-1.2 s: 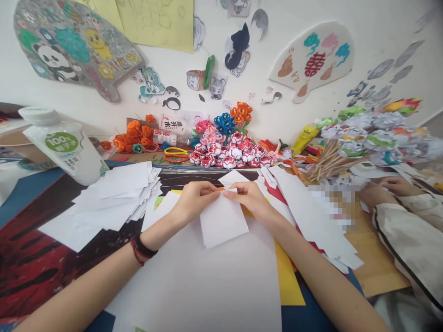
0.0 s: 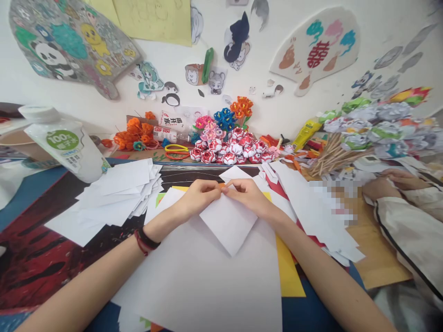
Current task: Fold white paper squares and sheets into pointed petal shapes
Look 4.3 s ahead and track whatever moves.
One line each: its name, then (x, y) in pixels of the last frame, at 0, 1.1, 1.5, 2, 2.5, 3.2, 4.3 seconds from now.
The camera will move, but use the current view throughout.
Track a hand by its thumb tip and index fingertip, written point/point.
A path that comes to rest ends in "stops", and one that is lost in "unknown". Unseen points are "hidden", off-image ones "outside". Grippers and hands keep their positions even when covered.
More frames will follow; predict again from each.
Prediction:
small white paper square: (230, 221) (217, 210) (225, 214) (221, 216) (223, 229) (208, 194) (204, 212)
left hand: (222, 193)/(219, 200) (214, 178)/(211, 186) (208, 166)/(222, 170) (219, 183)/(214, 194) (224, 192)/(221, 198) (205, 166)/(199, 173) (211, 175)/(205, 180)
right hand: (224, 190)/(221, 193) (229, 188)/(227, 193) (228, 191)/(223, 194) (228, 192)/(224, 196) (230, 199)/(231, 203) (239, 175)/(237, 181) (235, 199)/(238, 204)

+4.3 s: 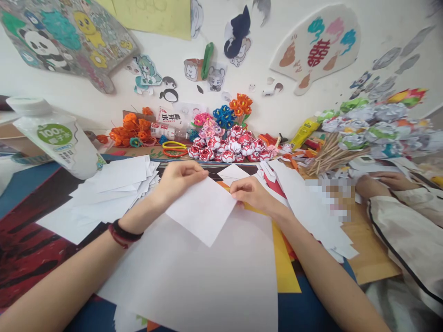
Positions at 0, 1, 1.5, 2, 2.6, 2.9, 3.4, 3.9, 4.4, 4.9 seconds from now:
small white paper square: (202, 209) (223, 191) (212, 183) (215, 195) (214, 219) (217, 221) (216, 225) (219, 225) (210, 200) (212, 202)
left hand: (209, 172)/(203, 178) (221, 199)/(225, 170) unknown
right hand: (233, 197)/(237, 202) (239, 170)/(244, 180) (238, 178)/(239, 183) (233, 183)/(232, 185) (228, 192)/(224, 195) (226, 193)/(223, 198) (226, 196)/(224, 200) (228, 192)/(225, 196) (231, 178)/(230, 181) (228, 180)/(229, 184)

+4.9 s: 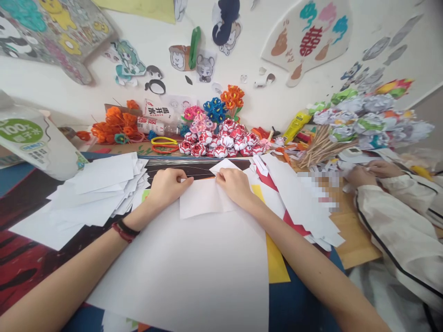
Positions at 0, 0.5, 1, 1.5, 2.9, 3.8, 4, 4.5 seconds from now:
small white paper square: (204, 198) (203, 197) (204, 196) (200, 197) (191, 202) (202, 199) (207, 204) (204, 229)
creased white paper square: hidden hidden hidden hidden (236, 202) (241, 209) (239, 206) (229, 235)
left hand: (193, 178)/(186, 185) (191, 181)/(184, 188) (190, 182)/(180, 193) (186, 192)/(179, 199) (178, 206)/(158, 214) (188, 196)/(183, 207) (192, 200)/(187, 210) (200, 205)/(195, 214)
right hand: (221, 175)/(222, 180) (220, 175)/(223, 181) (221, 176)/(225, 185) (220, 177)/(223, 184) (225, 180)/(225, 185) (228, 189)/(228, 183) (226, 184)/(230, 182) (210, 187)/(209, 188)

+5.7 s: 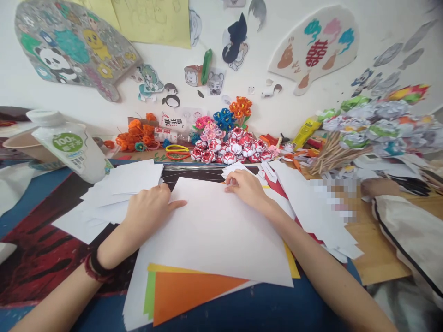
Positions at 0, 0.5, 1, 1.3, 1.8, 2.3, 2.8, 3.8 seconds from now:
large white paper sheet: (218, 229) (218, 227) (214, 208) (209, 200) (217, 203) (225, 205) (227, 204) (231, 202)
left hand: (183, 200)/(165, 199) (179, 199)/(164, 203) (176, 185)/(163, 196) (182, 182)/(180, 186) (207, 208)/(218, 197) (217, 210)/(229, 203) (217, 212)/(230, 198) (218, 213)/(230, 199)
right hand: (226, 190)/(228, 185) (225, 198)/(225, 183) (239, 184)/(231, 177) (233, 189)/(225, 184) (239, 176)/(235, 171) (235, 188)/(230, 173) (236, 199)/(245, 204) (247, 220)/(251, 218)

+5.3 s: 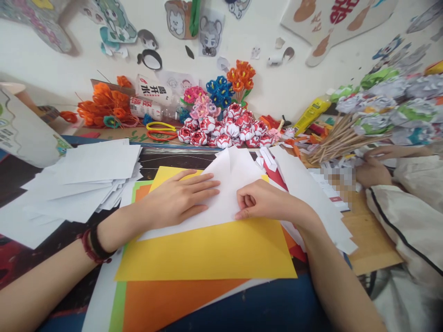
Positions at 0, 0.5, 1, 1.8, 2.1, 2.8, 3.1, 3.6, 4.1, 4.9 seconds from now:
large white paper sheet: (224, 194) (220, 193) (220, 192) (223, 194) (223, 194) (223, 194) (223, 194) (225, 193) (216, 194) (210, 198)

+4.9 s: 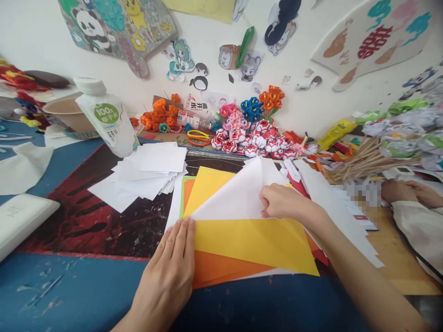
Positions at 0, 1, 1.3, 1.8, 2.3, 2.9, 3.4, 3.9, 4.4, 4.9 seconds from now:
large white paper sheet: (248, 194) (251, 191) (253, 193) (253, 193) (253, 194) (250, 192) (253, 194) stops
left hand: (181, 255)/(200, 222) (241, 240)/(253, 223) (233, 240)/(244, 211) (205, 243)/(217, 214) (204, 243)/(218, 215) unknown
right hand: (266, 215)/(271, 209) (267, 215)/(272, 212) (267, 217)/(272, 212) (267, 213)/(272, 210) (270, 211)/(257, 209) (281, 221)/(251, 211) (274, 231)/(248, 208) (273, 231)/(248, 208) (267, 227)/(253, 219) (269, 229)/(248, 208)

